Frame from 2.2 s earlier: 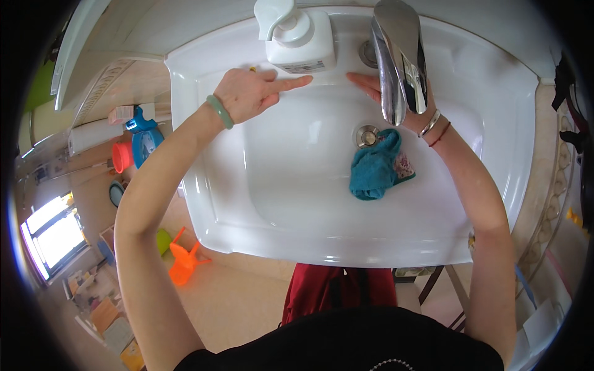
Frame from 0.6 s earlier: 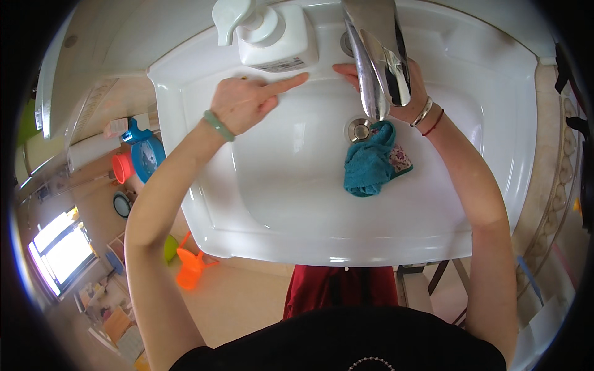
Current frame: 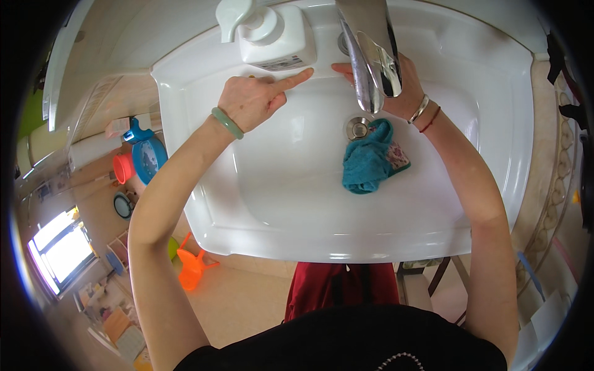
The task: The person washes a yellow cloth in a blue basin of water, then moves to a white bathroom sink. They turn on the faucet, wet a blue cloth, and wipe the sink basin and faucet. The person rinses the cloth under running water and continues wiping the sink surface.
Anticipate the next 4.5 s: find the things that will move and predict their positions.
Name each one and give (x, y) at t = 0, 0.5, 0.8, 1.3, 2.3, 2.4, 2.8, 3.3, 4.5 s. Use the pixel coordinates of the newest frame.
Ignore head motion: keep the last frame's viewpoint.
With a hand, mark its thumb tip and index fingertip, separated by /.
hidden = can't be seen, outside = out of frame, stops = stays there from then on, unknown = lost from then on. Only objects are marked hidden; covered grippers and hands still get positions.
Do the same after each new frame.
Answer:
left hand: (271, 93)/(308, 73) (288, 90)/(324, 73) (274, 100)/(310, 77) (278, 97)/(309, 71) (272, 99)/(304, 76) (267, 99)/(302, 76) (291, 96)/(322, 74) (343, 106)/(327, 62) (329, 89)/(324, 41)

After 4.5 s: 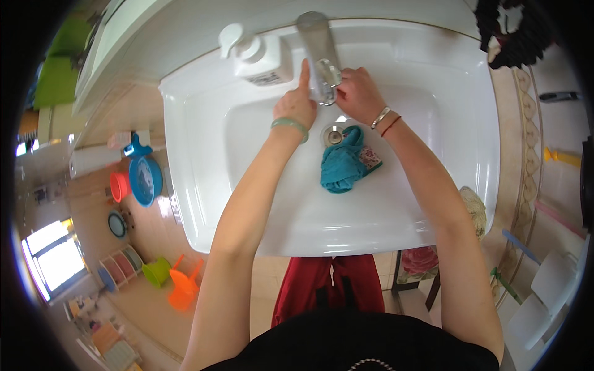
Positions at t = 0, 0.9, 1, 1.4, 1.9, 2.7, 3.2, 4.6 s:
left hand: (307, 104)/(301, 63) (311, 104)/(304, 91) (308, 105)/(302, 96) (307, 107)/(301, 88) (303, 110)/(302, 84) stops
right hand: (334, 89)/(329, 89) (355, 73)/(336, 56) (356, 74)/(337, 56) (354, 71)/(335, 53) (364, 66)/(334, 54) (362, 61)/(335, 53) (355, 82)/(345, 67) (353, 65)/(341, 60)

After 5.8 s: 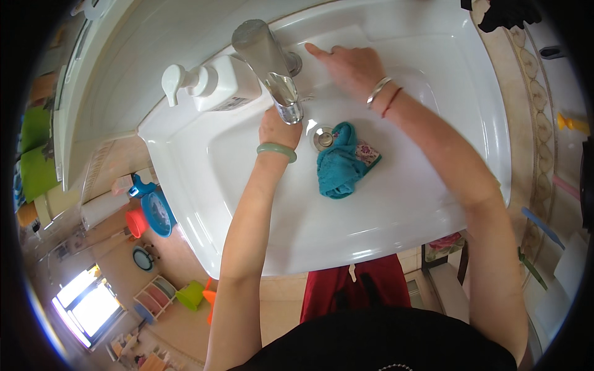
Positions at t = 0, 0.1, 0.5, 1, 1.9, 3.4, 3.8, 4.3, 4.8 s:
teal cloth with floral patch: (343, 161) (343, 161) (343, 161) (343, 161) (343, 161) (343, 161) (343, 161) (347, 163) (322, 159)
left hand: (297, 116)/(285, 102) (299, 120)/(287, 101) (308, 111)/(296, 109) (303, 106)/(278, 67) (298, 109)/(274, 70) (242, 149)/(251, 111) (255, 137)/(263, 100) (337, 165)/(327, 140) (313, 145)/(317, 129)
right hand: (334, 60)/(312, 48) (330, 69)/(314, 56) (333, 81)/(313, 63) (337, 84)/(336, 81) (335, 85)/(335, 83) (313, 104)/(279, 96) (309, 93)/(283, 76) (363, 137)/(364, 133) (335, 121)/(337, 121)

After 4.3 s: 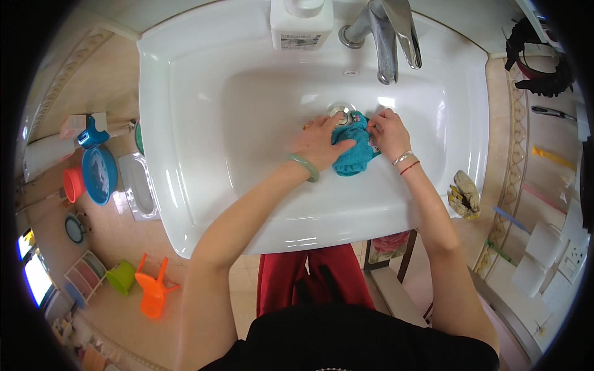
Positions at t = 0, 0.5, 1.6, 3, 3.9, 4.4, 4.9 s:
teal cloth with floral patch: (355, 145) (345, 132) (339, 117) (335, 107) (341, 103) (341, 116) (288, 92)
left hand: (348, 143)/(339, 118) (347, 115)/(343, 104) (330, 111)/(337, 109) (331, 104)/(320, 76) (340, 145)/(333, 135) (323, 130)/(319, 120) (282, 110)/(276, 93)
right hand: (370, 125)/(372, 122) (365, 102)/(361, 103) (346, 89)/(342, 56) (327, 53)/(333, 24) (343, 94)/(334, 73) (358, 98)/(359, 85) (306, 90)/(289, 70)

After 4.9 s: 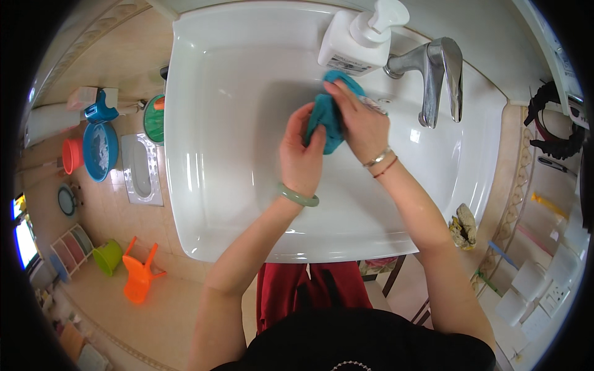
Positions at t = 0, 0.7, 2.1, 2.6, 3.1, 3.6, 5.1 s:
teal cloth with floral patch: (332, 111) (323, 115) (372, 104) (437, 114) (437, 108) (435, 125) (428, 106)
left hand: (322, 127)/(317, 108) (308, 127)/(307, 112) (378, 125)/(370, 107) (419, 125)/(417, 120) (414, 131)/(414, 121) (417, 158)/(415, 151) (424, 141)/(424, 130)
right hand: (345, 110)/(333, 87) (332, 113)/(319, 84) (381, 109)/(379, 85) (463, 97)/(461, 94) (413, 80)/(416, 67) (458, 117)/(462, 106) (447, 84)/(447, 82)

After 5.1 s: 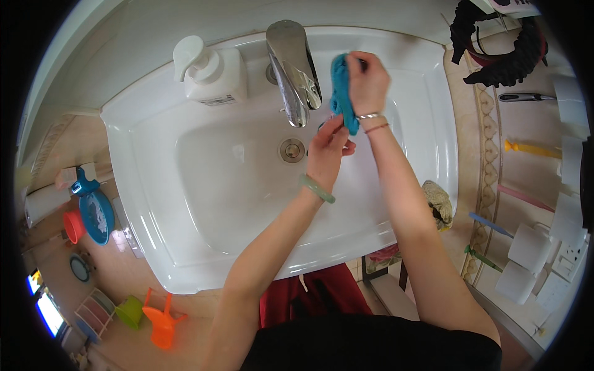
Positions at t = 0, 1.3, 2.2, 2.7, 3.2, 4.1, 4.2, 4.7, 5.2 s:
teal cloth with floral patch: (342, 93) (345, 113) (314, 111) (276, 112) (316, 163) (314, 157) (315, 156) (319, 154) (307, 159)
chrome faucet lever: (298, 63) (298, 63) (298, 63) (298, 63) (298, 63) (300, 56) (301, 55) (304, 55) (315, 55)
left hand: (342, 132)/(343, 119) (300, 158)/(298, 147) (280, 128)/(298, 115) (282, 134)/(282, 122) (293, 169)/(292, 163) (294, 134)/(285, 136) (297, 131)/(286, 132) (297, 125)/(290, 122) (289, 132)/(287, 127)
right hand: (352, 60)/(352, 57) (315, 102)/(314, 100) (296, 122)/(290, 112) (286, 123)/(275, 105) (340, 101)/(328, 108) (307, 66)/(301, 83) (309, 67)/(304, 85) (310, 65)/(303, 84) (304, 127)/(306, 125)

